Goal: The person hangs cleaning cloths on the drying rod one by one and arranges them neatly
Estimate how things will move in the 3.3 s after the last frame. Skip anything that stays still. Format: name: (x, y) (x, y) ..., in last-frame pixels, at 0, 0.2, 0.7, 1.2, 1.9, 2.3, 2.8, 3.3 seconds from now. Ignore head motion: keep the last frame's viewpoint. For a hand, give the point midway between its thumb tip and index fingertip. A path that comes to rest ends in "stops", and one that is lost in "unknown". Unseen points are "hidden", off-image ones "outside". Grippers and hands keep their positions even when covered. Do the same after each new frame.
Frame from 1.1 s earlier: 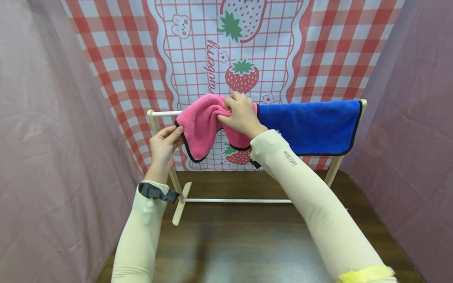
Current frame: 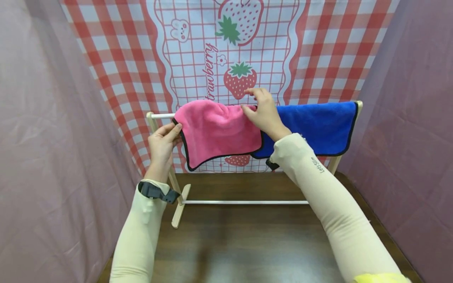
pink cleaning cloth with black trim: (217, 131) (218, 131) (216, 132) (212, 129) (201, 118) (196, 119) (196, 127) (198, 130)
left hand: (185, 124) (185, 124) (182, 122) (174, 110) (154, 97) (147, 99) (149, 106) (152, 109)
right hand: (247, 100) (260, 98) (264, 112) (257, 106) (255, 95) (252, 100) (250, 111) (251, 116)

